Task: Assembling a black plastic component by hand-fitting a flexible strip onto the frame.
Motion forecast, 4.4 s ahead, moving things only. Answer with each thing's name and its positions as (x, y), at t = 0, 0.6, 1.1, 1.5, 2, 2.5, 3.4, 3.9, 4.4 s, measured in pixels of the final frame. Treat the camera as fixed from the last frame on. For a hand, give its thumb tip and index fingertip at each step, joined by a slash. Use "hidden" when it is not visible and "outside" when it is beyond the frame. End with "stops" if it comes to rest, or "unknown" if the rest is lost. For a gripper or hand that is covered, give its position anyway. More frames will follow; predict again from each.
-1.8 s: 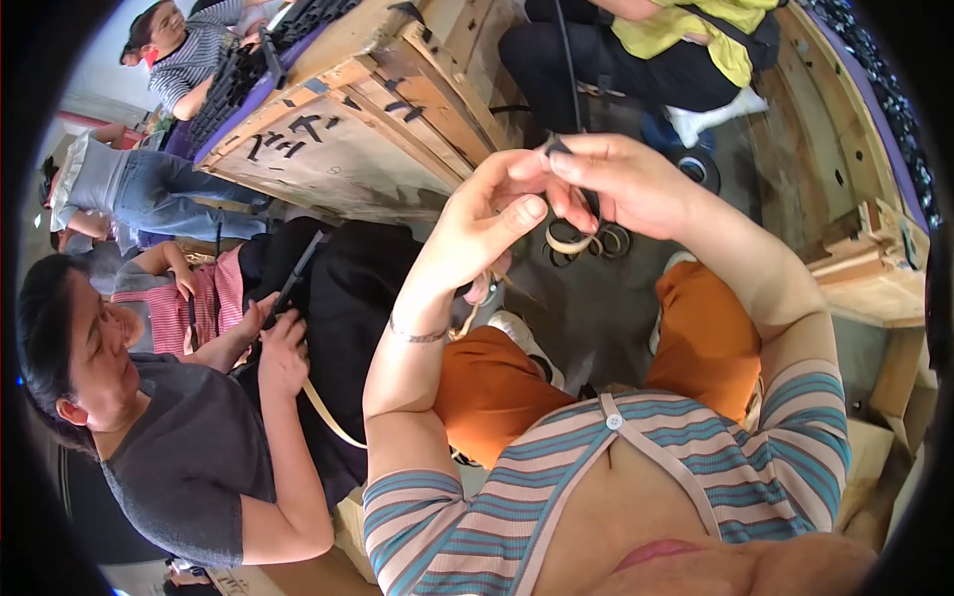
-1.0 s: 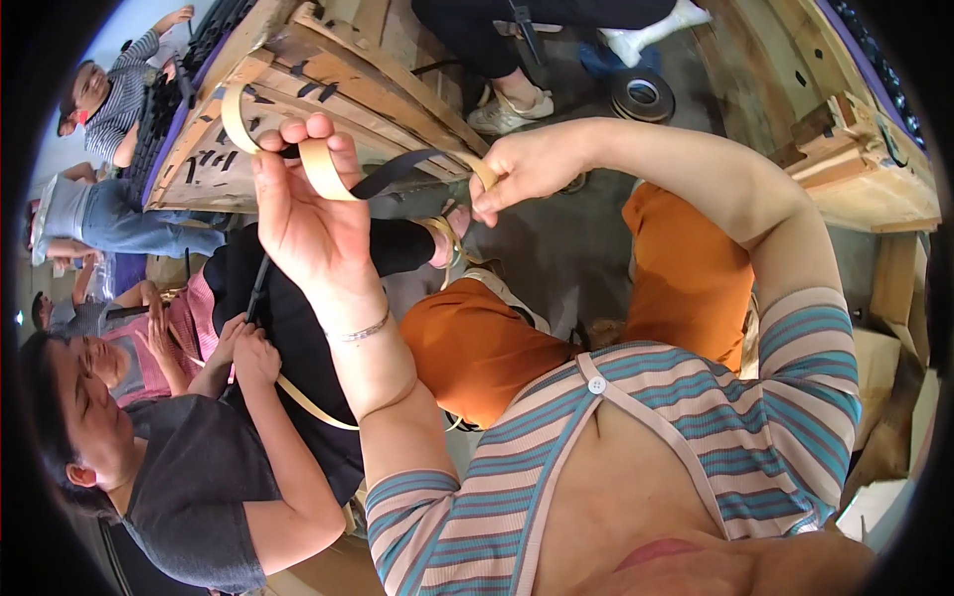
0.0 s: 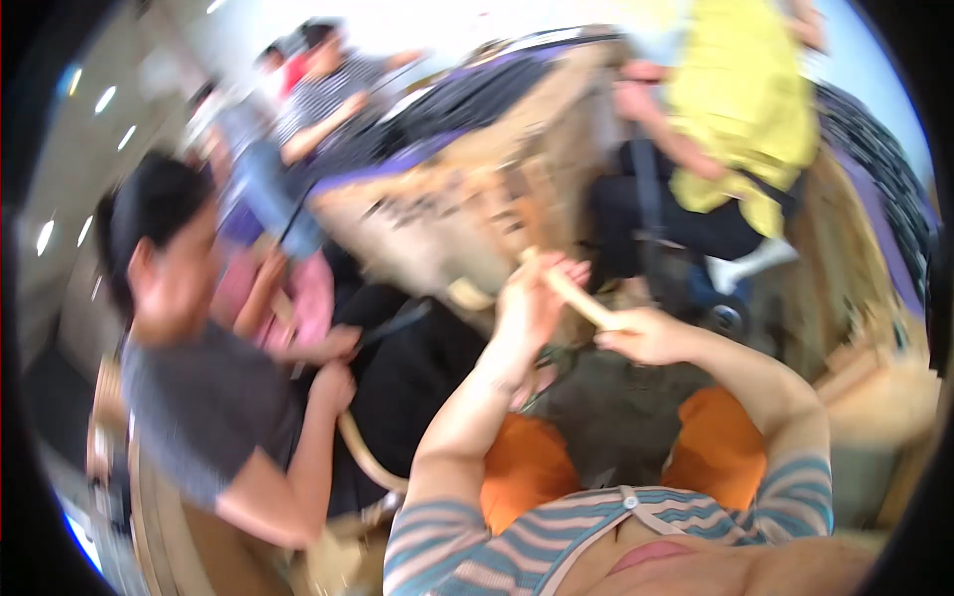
black adhesive strip with tan paper backing: (574, 295) (597, 280) (573, 288) (595, 281) (595, 287) (601, 303) (599, 300) (605, 304) (583, 362)
left hand: (535, 251)/(557, 258) (572, 246)/(591, 254) (527, 249)/(547, 253) (564, 252)/(583, 261) (555, 253)/(575, 260) (557, 253)/(577, 264) (564, 276)/(569, 265) (591, 303)/(593, 296) (582, 312)/(585, 310)
right hand: (603, 344)/(610, 347) (608, 308)/(600, 316) (602, 321)/(598, 320) (610, 302)/(605, 310) (607, 311)/(598, 313) (611, 316)/(608, 333) (603, 307)/(587, 331) (605, 323)/(607, 285) (596, 321)/(604, 315)

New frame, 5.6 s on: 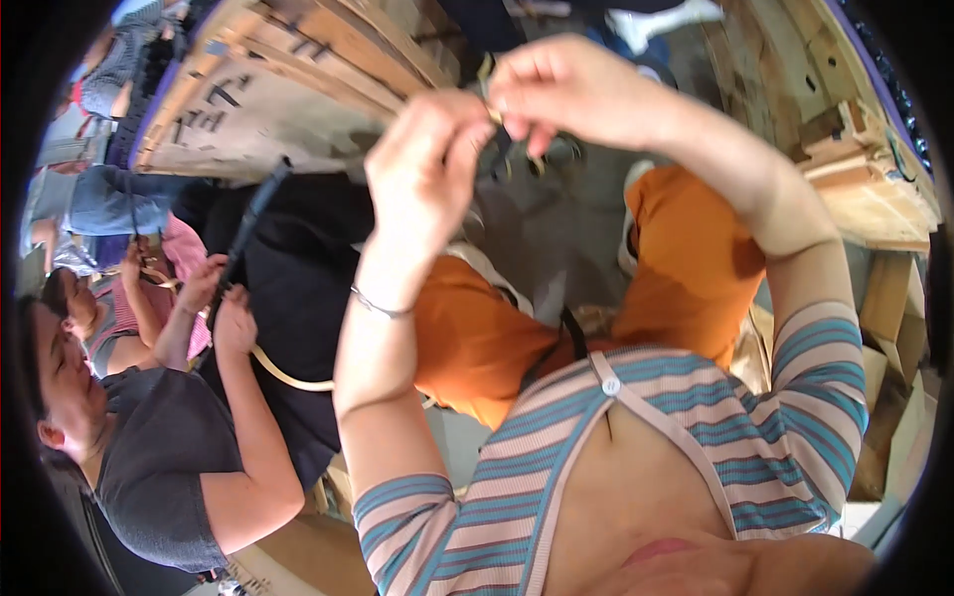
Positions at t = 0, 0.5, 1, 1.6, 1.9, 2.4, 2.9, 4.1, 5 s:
black adhesive strip with tan paper backing: (498, 134) (505, 121) (455, 160) (495, 177) (507, 151) (503, 118) (524, 141) (567, 167) (583, 120)
long black plastic bar: hidden hidden hidden hidden hidden hidden (158, 7) (263, 67) (425, 94)
left hand: (483, 123)/(479, 117) (414, 120)/(386, 114) (399, 115)/(370, 106) (443, 107)/(419, 102) (406, 10)/(392, 1) outside (167, 7)/(167, 6) (276, 71)/(316, 80) (414, 104)/(439, 130)
right hand: (492, 101)/(498, 119) (522, 59)/(529, 82) (544, 45)/(539, 43) (469, 130)/(469, 108) (488, 64)/(478, 66) (503, 84)/(498, 85) (493, 100)/(488, 108) (542, 61)/(538, 81) (481, 19)/(512, 51)

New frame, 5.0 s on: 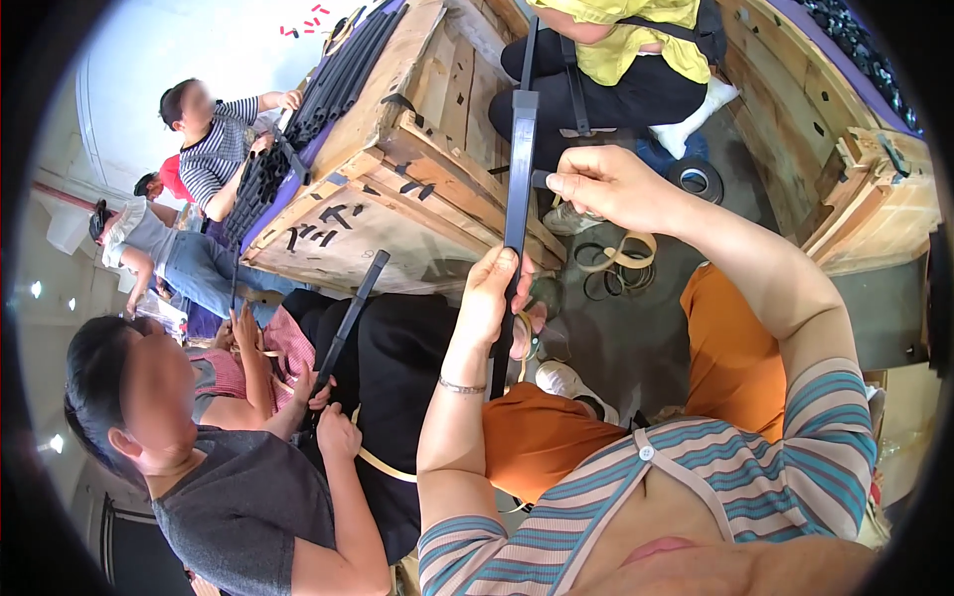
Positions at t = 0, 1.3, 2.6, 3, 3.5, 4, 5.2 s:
black adhesive strip with tan paper backing: (632, 250) hidden (622, 243) (619, 237) (628, 231) (636, 234) (616, 252)
long black plastic bar: (514, 238) (516, 240) (511, 231) (505, 222) (515, 218) stops
left hand: (508, 247)/(528, 266) (508, 250)/(529, 270) (508, 241)/(524, 265) (503, 232)/(514, 248) (506, 221)/(530, 237) (504, 214)/(540, 234) (498, 230)/(542, 243)

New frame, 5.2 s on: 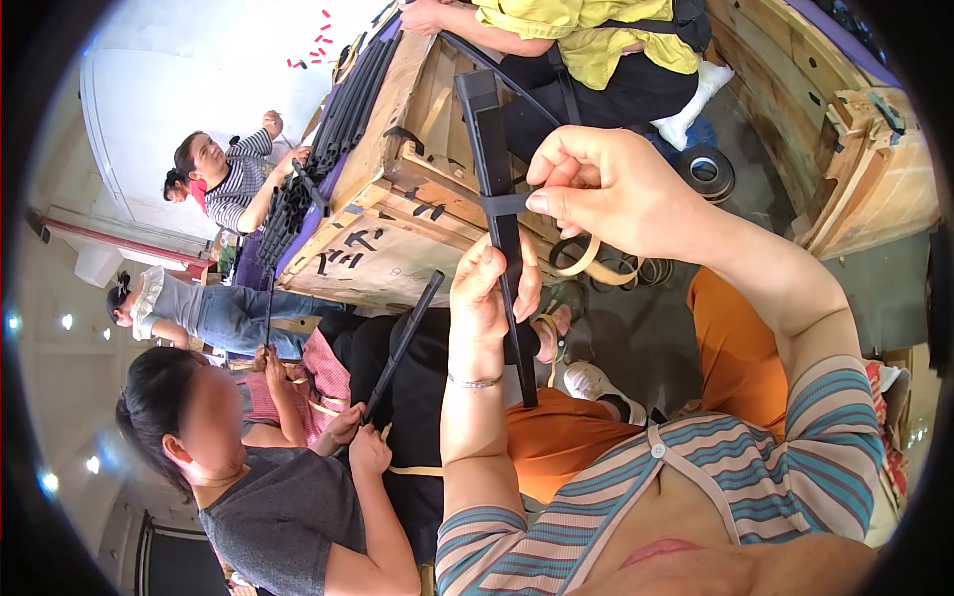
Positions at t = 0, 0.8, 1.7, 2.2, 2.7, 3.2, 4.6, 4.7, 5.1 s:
black adhesive strip with tan paper backing: (590, 259) (576, 259) (575, 233) (570, 235) (562, 235) (545, 256) (575, 269) (581, 288) (589, 282)
long black plastic bar: (505, 238) (517, 225) (508, 232) (507, 230) (515, 241) (484, 239) (483, 235) (492, 226) (525, 240)
left hand: (483, 250)/(531, 256) (490, 222)/(540, 249) (472, 213)/(527, 243) (479, 222)/(521, 269) (486, 225)/(536, 275) (523, 240)/(518, 229) (524, 218)/(508, 209) (532, 213)/(519, 205) (558, 233)/(549, 219)
right hand: (538, 202)/(542, 192) (535, 178)/(533, 169) (519, 167)/(515, 173) (504, 183)/(523, 182) (513, 189)/(540, 189) (534, 200)/(495, 186) (511, 189)/(517, 209) (500, 222)/(507, 228) (490, 221)/(498, 226)

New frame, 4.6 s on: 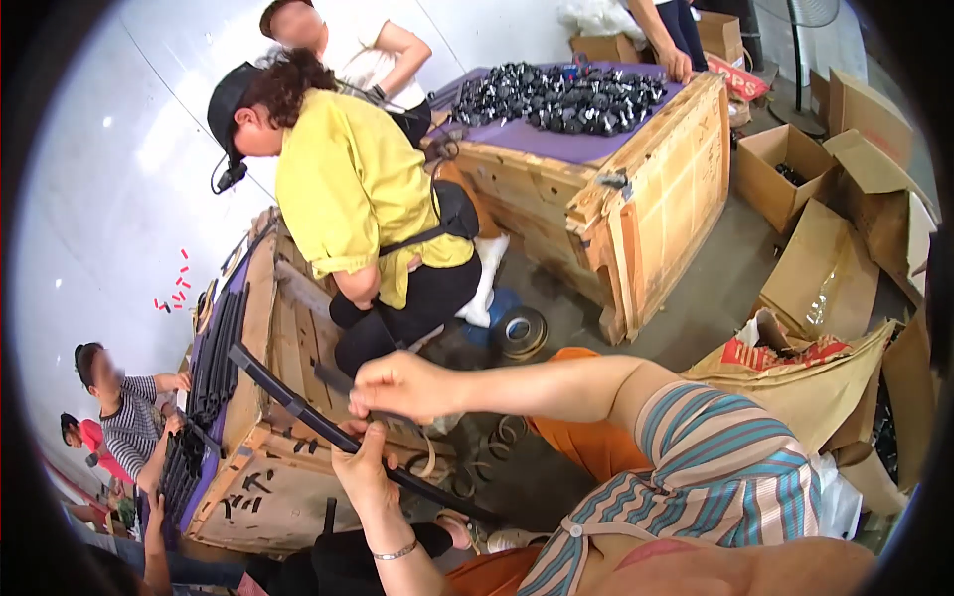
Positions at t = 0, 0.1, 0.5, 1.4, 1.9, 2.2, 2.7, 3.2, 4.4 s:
black adhesive strip with tan paper backing: (417, 440) (428, 451) (430, 444) (443, 421) (427, 427) (429, 426) (423, 431) (428, 427) (445, 437)
long black plastic bar: (350, 443) (355, 435) (380, 436) (372, 423) (372, 425) (372, 426) (371, 428) (375, 421) (368, 439)
left hand: (374, 422)/(362, 420) (379, 417)/(368, 414) (400, 423)/(391, 417) (378, 447)/(405, 448) (377, 449)/(407, 450) unknown
right hand: (355, 400)/(364, 413) (355, 424)/(362, 429) (348, 424)/(355, 428) (387, 377)/(418, 376) (382, 403)/(422, 385) (380, 407)/(422, 385) (378, 412)/(424, 389) (380, 409)/(425, 389) (388, 413)/(406, 413)

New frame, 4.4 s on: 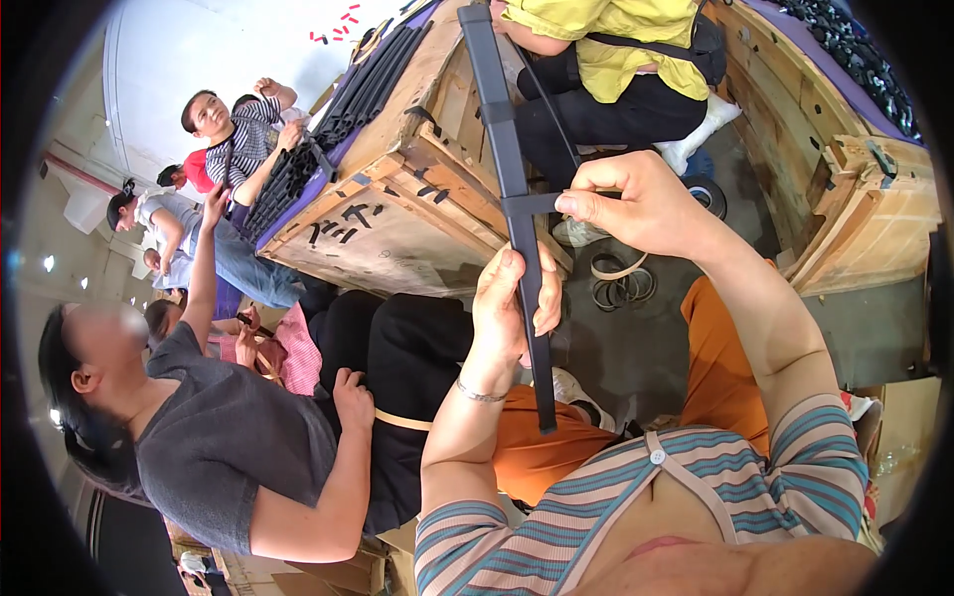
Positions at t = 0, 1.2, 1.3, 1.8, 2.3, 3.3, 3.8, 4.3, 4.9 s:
black adhesive strip with tan paper backing: (611, 268) (591, 257) (601, 281) (589, 275) (579, 284) (597, 271) (628, 261) (647, 246) (612, 164)
long black plastic bar: (520, 221) (509, 237) (507, 233) (521, 231) (517, 231) (534, 225) (562, 217) (598, 205) (559, 155)
left hand: (505, 250)/(547, 263) (474, 251)/(532, 261) (474, 257)/(534, 267) (497, 245)/(556, 254) (502, 226)/(541, 253) (504, 217)/(548, 277) (529, 196)/(565, 262) (573, 196)/(610, 238) (594, 195)/(588, 190)
right hand: (565, 203)/(582, 214) (557, 229)/(580, 241) (557, 235)/(574, 245) (554, 227)/(557, 243) (546, 233)/(546, 236) (525, 219)/(517, 225) (571, 219)/(542, 203) (591, 184)/(573, 184) (628, 185)/(613, 169)

